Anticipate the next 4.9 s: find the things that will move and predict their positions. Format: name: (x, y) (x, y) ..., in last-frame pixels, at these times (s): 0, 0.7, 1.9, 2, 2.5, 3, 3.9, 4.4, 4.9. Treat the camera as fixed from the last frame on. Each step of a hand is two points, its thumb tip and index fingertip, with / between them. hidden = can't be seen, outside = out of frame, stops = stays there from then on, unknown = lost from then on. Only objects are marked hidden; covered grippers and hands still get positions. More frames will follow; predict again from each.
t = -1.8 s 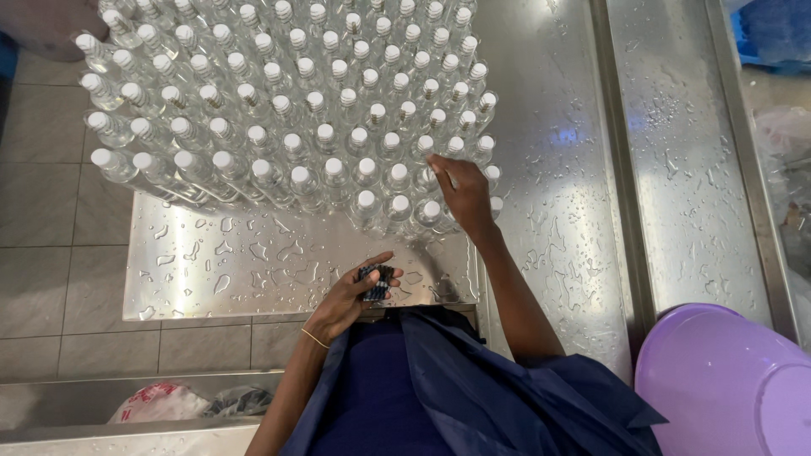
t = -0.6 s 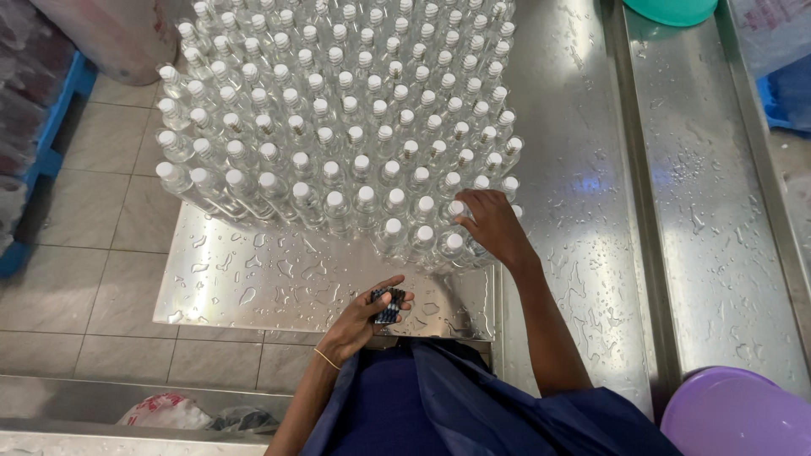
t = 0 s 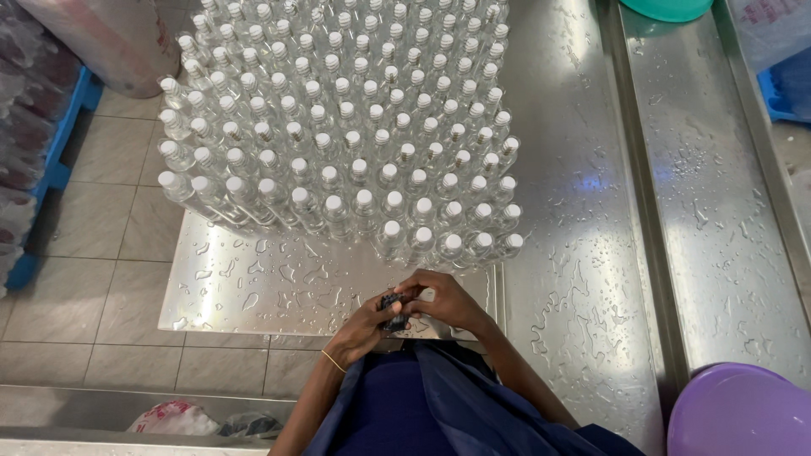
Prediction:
left hand: (402, 303)/(412, 290) (402, 300)/(413, 288) (396, 294)/(408, 284) (394, 294)/(406, 283) (399, 298)/(412, 288) (396, 299)/(409, 284) (385, 295)/(399, 281) (393, 291)/(405, 281) (395, 293)/(408, 279)
right hand: (401, 311)/(398, 290) (410, 290)/(404, 277) (456, 251)/(456, 241) (455, 252)/(451, 235) (399, 304)/(399, 282) (421, 234)/(426, 224) (427, 216)/(430, 205) (391, 297)/(391, 283) (413, 257)/(409, 248)

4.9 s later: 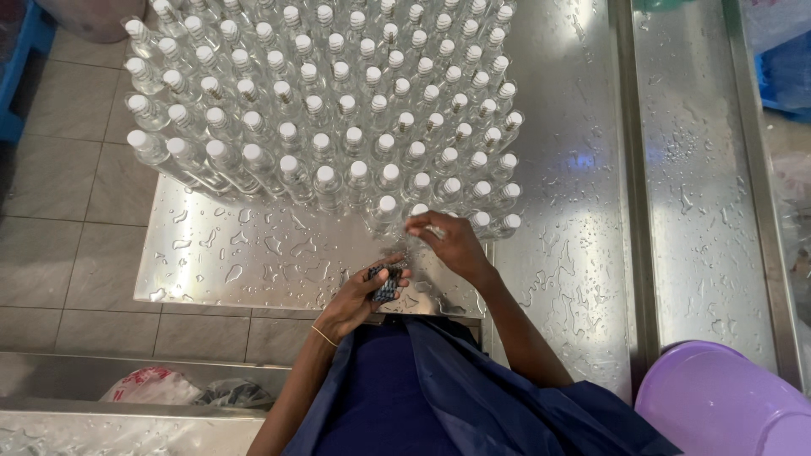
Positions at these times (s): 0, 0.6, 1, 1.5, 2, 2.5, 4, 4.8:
bundle of dark printed plastic cap seals: (385, 284) (378, 285) (375, 287) (368, 286) (369, 282) (359, 284) (374, 280) (366, 279)
left hand: (388, 271)/(401, 256) (382, 271)/(394, 257) (378, 272)/(390, 257) (378, 272)/(388, 259) (371, 271)/(383, 256) (360, 271)/(373, 256) (375, 266)/(388, 256) (366, 265)/(378, 249)
right hand: (408, 233)/(404, 224) (419, 221)/(419, 209) (416, 220)/(412, 199) (376, 276)/(369, 258) (391, 223)/(385, 214) (394, 171)/(384, 163) (375, 274)/(370, 250) (376, 192)/(368, 182)

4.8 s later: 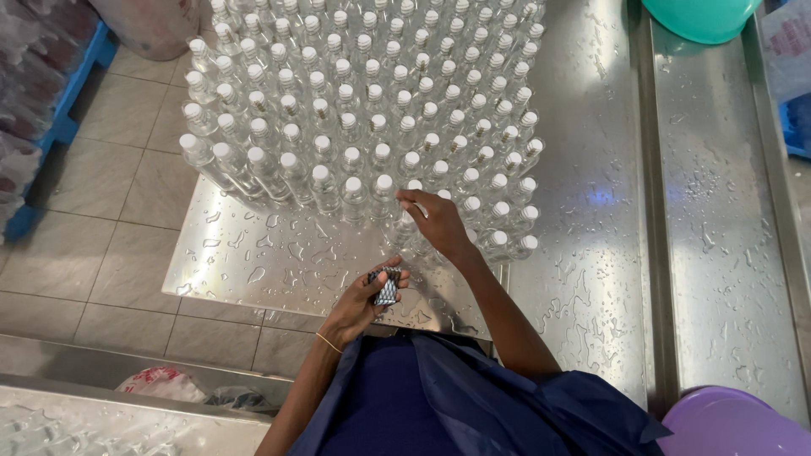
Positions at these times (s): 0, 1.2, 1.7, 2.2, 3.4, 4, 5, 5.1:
bundle of dark printed plastic cap seals: (385, 288) (379, 288) (384, 293) (366, 289) (361, 289) (364, 294) (358, 286) (347, 280)
left hand: (387, 274)/(399, 260) (380, 274)/(392, 261) (388, 276)/(402, 267) (363, 275)/(378, 261) (358, 274)/(373, 263) (362, 279)/(375, 266) (359, 270)/(374, 270) (353, 267)/(370, 264)
right hand: (402, 204)/(395, 195) (401, 230)/(399, 207) (390, 283)/(381, 261) (379, 210)/(371, 200) (386, 176)/(377, 170) (386, 189)/(384, 177) (357, 275)/(350, 253) (348, 271)/(342, 251)

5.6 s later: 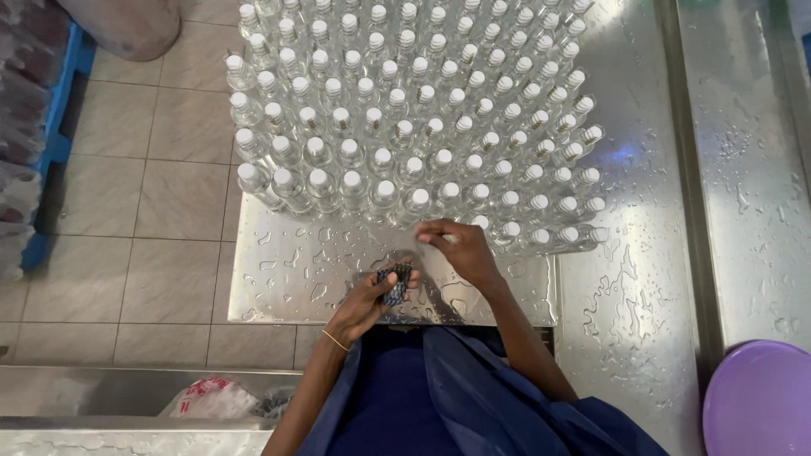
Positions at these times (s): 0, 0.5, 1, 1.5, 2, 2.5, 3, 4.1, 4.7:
bundle of dark printed plastic cap seals: (394, 285) (384, 286) (398, 282) (395, 280) (395, 283) (393, 281) (394, 287) (378, 279) (372, 281)
left hand: (397, 273)/(410, 262) (383, 273)/(397, 260) (397, 270)/(407, 256) (395, 270)/(404, 256) (393, 270)/(402, 256) (392, 267)/(400, 252) (396, 271)/(407, 258) (375, 265)/(392, 255) (368, 270)/(381, 253)
right hand: (420, 239)/(417, 228) (429, 192)/(418, 185) (420, 186)/(413, 177) (426, 198)/(412, 189) (419, 206)/(412, 187) (416, 217)/(410, 192) (397, 270)/(385, 254) (380, 246)/(371, 224) (377, 176)/(369, 166)

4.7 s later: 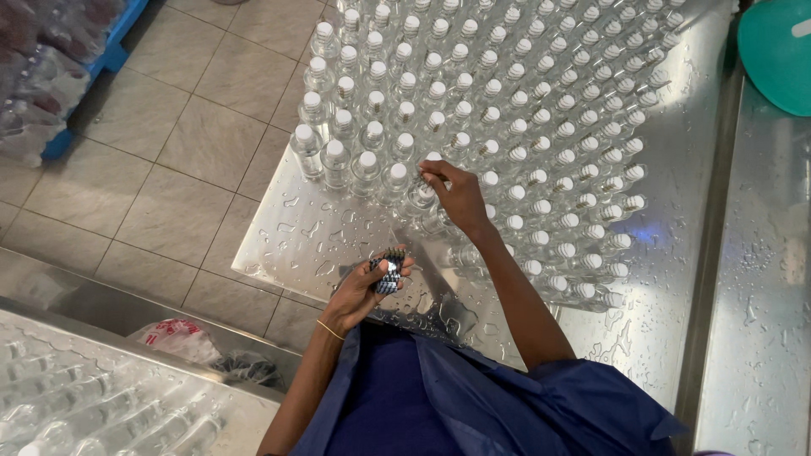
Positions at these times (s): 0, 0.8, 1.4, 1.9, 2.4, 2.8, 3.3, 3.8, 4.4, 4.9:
bundle of dark printed plastic cap seals: (388, 272) (386, 272) (388, 276) (390, 283) (383, 284) (356, 283) (396, 301) (376, 280) (337, 236) (333, 235)
left hand: (388, 260)/(403, 249) (386, 260)/(401, 251) (389, 262)/(403, 255) (391, 270)/(404, 261) (382, 271)/(397, 263) (348, 269)/(366, 262) (402, 289)/(410, 282) (385, 267)/(398, 256) (339, 225)/(357, 217) (333, 221)/(351, 216)
right hand: (424, 174)/(420, 163) (438, 188)/(430, 183) (425, 200)/(423, 181) (427, 203)/(419, 187) (419, 215)/(407, 200) (382, 308)/(379, 269) (406, 299)/(400, 266) (394, 263)/(391, 245) (394, 157)/(385, 146) (400, 172)/(396, 160)

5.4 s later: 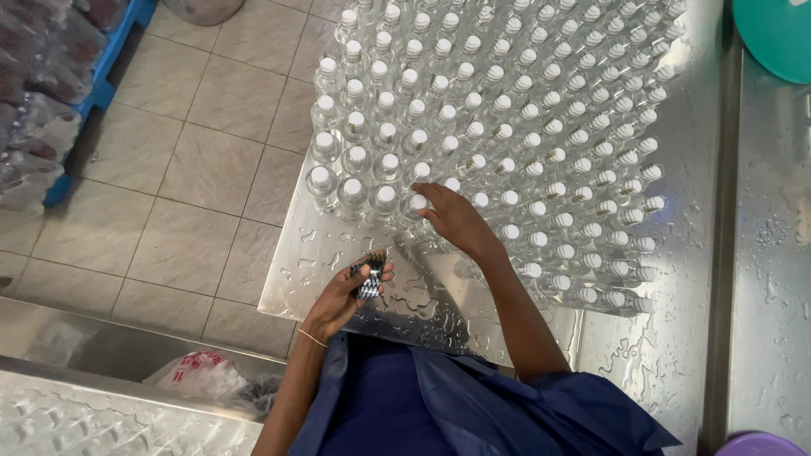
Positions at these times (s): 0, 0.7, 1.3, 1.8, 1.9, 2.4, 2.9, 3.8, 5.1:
bundle of dark printed plastic cap seals: (369, 279) (376, 287) (362, 279) (356, 274) (355, 273) (354, 274) (353, 276) (352, 274) (355, 280)
left hand: (371, 265)/(383, 254) (382, 274)/(396, 261) (362, 266)/(375, 257) (356, 260)/(369, 255) (356, 259)/(368, 254) (355, 261)/(367, 254) (355, 262)/(366, 255) (354, 259)/(366, 253) (360, 266)/(376, 251)
right hand: (417, 211)/(414, 190) (390, 268)/(385, 251) (372, 186)/(365, 174) (387, 191)/(381, 182) (392, 191)/(382, 175) (383, 203)/(383, 187) (392, 205)/(381, 191) (387, 207)/(377, 188) (363, 271)/(350, 243)

